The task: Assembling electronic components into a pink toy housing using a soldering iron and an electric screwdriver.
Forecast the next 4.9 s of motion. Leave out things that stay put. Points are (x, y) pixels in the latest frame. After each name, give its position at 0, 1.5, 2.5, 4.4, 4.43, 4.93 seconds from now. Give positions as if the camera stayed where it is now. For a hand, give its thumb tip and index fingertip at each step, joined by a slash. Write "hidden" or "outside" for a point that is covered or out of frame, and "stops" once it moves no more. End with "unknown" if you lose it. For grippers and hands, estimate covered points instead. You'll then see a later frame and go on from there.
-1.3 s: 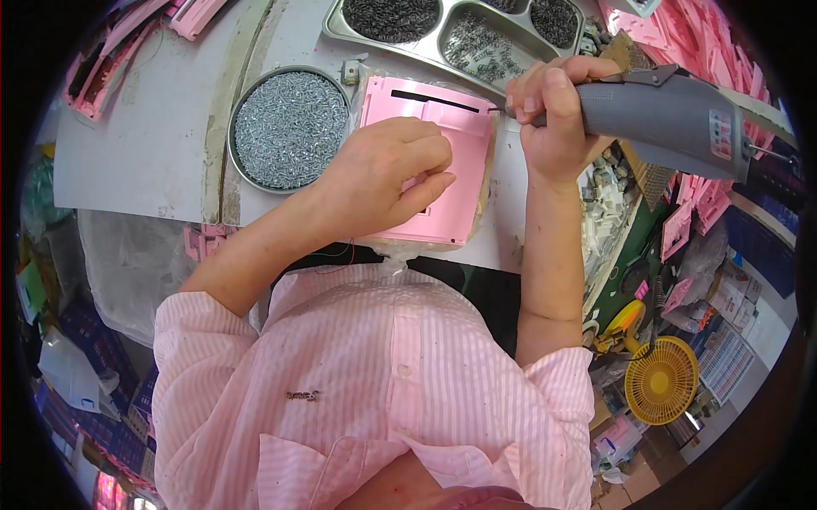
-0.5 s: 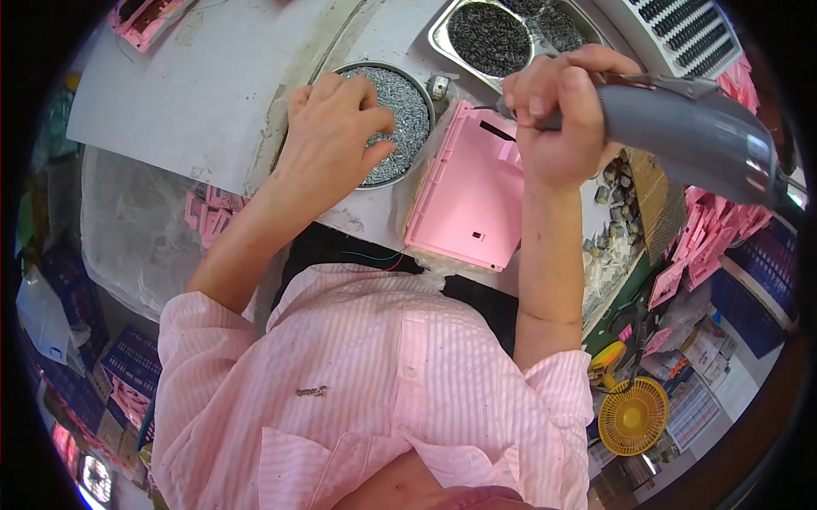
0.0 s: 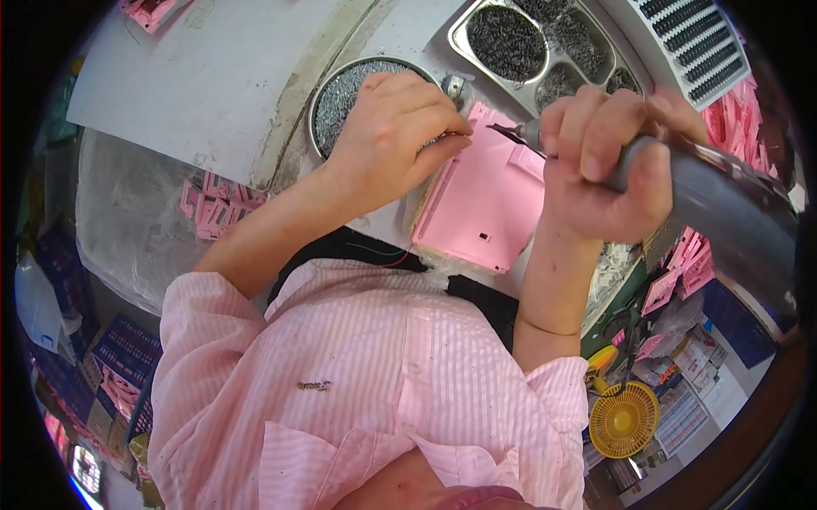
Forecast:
gray electric screwdriver: (689, 194) (659, 265) (565, 307) (731, 142) stops
open pink toy housing with circuit board: hidden hidden hidden (520, 248) (500, 267) (484, 194)
left hand: (454, 148)/(457, 135) (434, 186)/(430, 179) (419, 154)/(441, 120) (606, 247)/(596, 196) (565, 269)/(558, 223) (431, 261)/(441, 245)
right hand: (650, 155)/(648, 91) (601, 290)/(612, 212) (419, 283)/(450, 258) (578, 181)/(508, 157) (579, 182)/(507, 154) (532, 197)/(549, 176)

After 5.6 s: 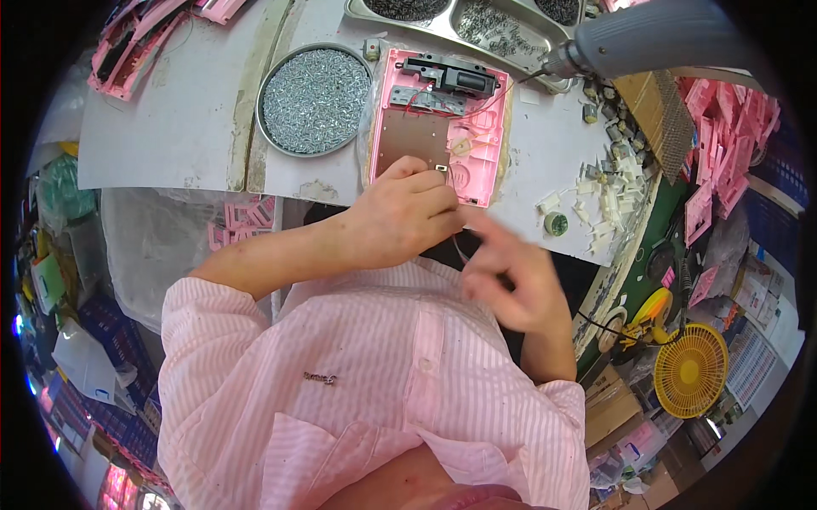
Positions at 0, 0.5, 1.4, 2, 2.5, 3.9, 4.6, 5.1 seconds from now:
white plastic latch: hidden hidden hidden hidden hidden (615, 168) (508, 202) (521, 231)
left hand: (440, 229)/(454, 215) (368, 192)/(357, 191) (379, 206)/(382, 192) (381, 205)/(382, 192) (376, 201)/(376, 190) (536, 42)/(536, 34) (438, 165)/(434, 169) (471, 216)/(472, 176)
right hand: (462, 270)/(468, 193) (431, 224)/(428, 193) (639, 2)/(642, 4) (677, 1)/outside (458, 184)/(470, 175) (607, 177)/(608, 166) (488, 210)/(511, 186) (508, 252)/(511, 209)

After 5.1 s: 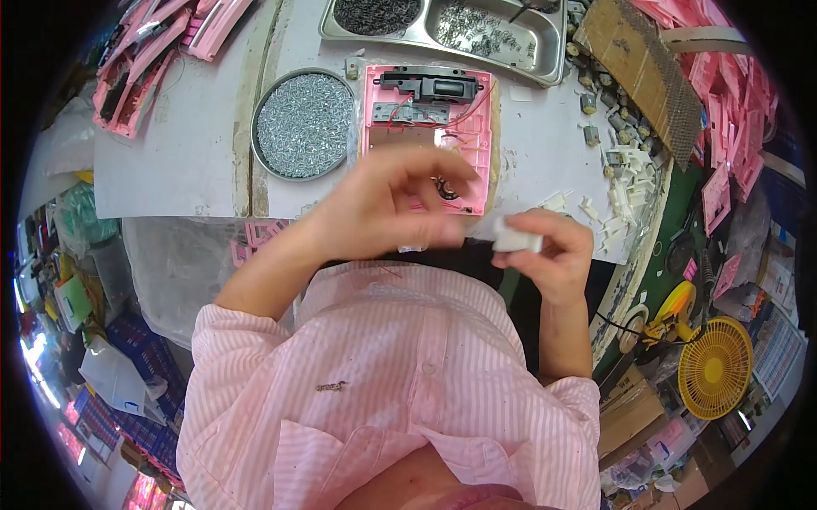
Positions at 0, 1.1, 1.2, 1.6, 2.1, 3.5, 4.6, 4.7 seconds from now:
white plastic latch: (517, 237) (468, 155) (465, 152) (464, 156) hidden hidden (464, 156) (464, 156)
small silver motor: (591, 134) (591, 134) (591, 134) (598, 137) (551, 174) (618, 245) (510, 222) (509, 222)
left hand: (460, 228)/(461, 186) (439, 192)/(445, 179) (437, 191)/(445, 180) (431, 188)/(444, 173) (502, 174)/(498, 160) (647, 44)/(641, 39) (476, 229)/(487, 185) (476, 230)/(487, 183)
right hand: (506, 260)/(504, 215) (483, 167)/(479, 146) (478, 167)/(474, 146) (573, 130)/(590, 124) (530, 181)/(529, 152) (582, 245)/(596, 217) (502, 239)/(502, 188) (501, 240)/(501, 188)

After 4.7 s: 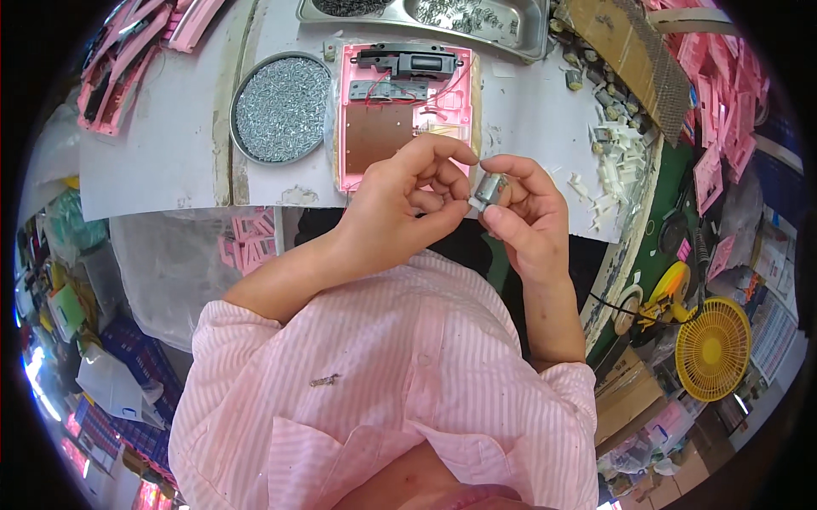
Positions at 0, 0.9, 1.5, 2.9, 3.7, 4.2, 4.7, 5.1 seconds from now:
small silver motor: (490, 189) (489, 194) (488, 193) (519, 176) (525, 131) (452, 96) stops
left hand: (459, 206)/(469, 157) (455, 211)/(467, 157) (461, 213)/(469, 159) (440, 103)/(432, 90) (421, 116)/(419, 111) (407, 89)/(406, 79) (416, 81)/(413, 66) (373, 104)/(383, 63)
right hand: (485, 214)/(483, 162) (482, 220)/(485, 167) (480, 217)/(485, 167) (511, 183)/(527, 171) (515, 144)/(533, 120) (458, 111)/(466, 90) (477, 91)/(473, 72) (438, 105)/(438, 93)

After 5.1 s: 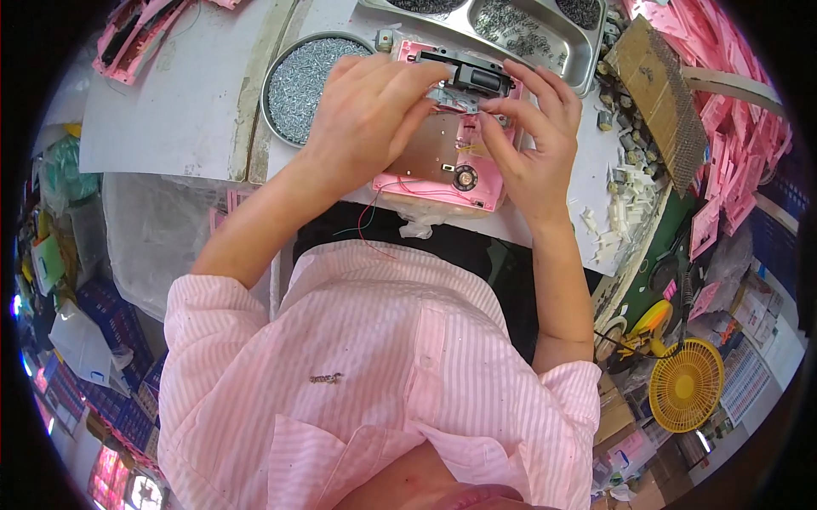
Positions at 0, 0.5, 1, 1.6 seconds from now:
soldering iron: hidden hidden (655, 325) (649, 309)
left hand: (421, 105)/(444, 68) (498, 134)/(505, 129) (479, 120)/(482, 112) (487, 125)/(486, 119)
right hand: (484, 121)/(488, 110) (510, 147)/(516, 134) (673, 320)/(675, 321) (645, 313)/(655, 310)

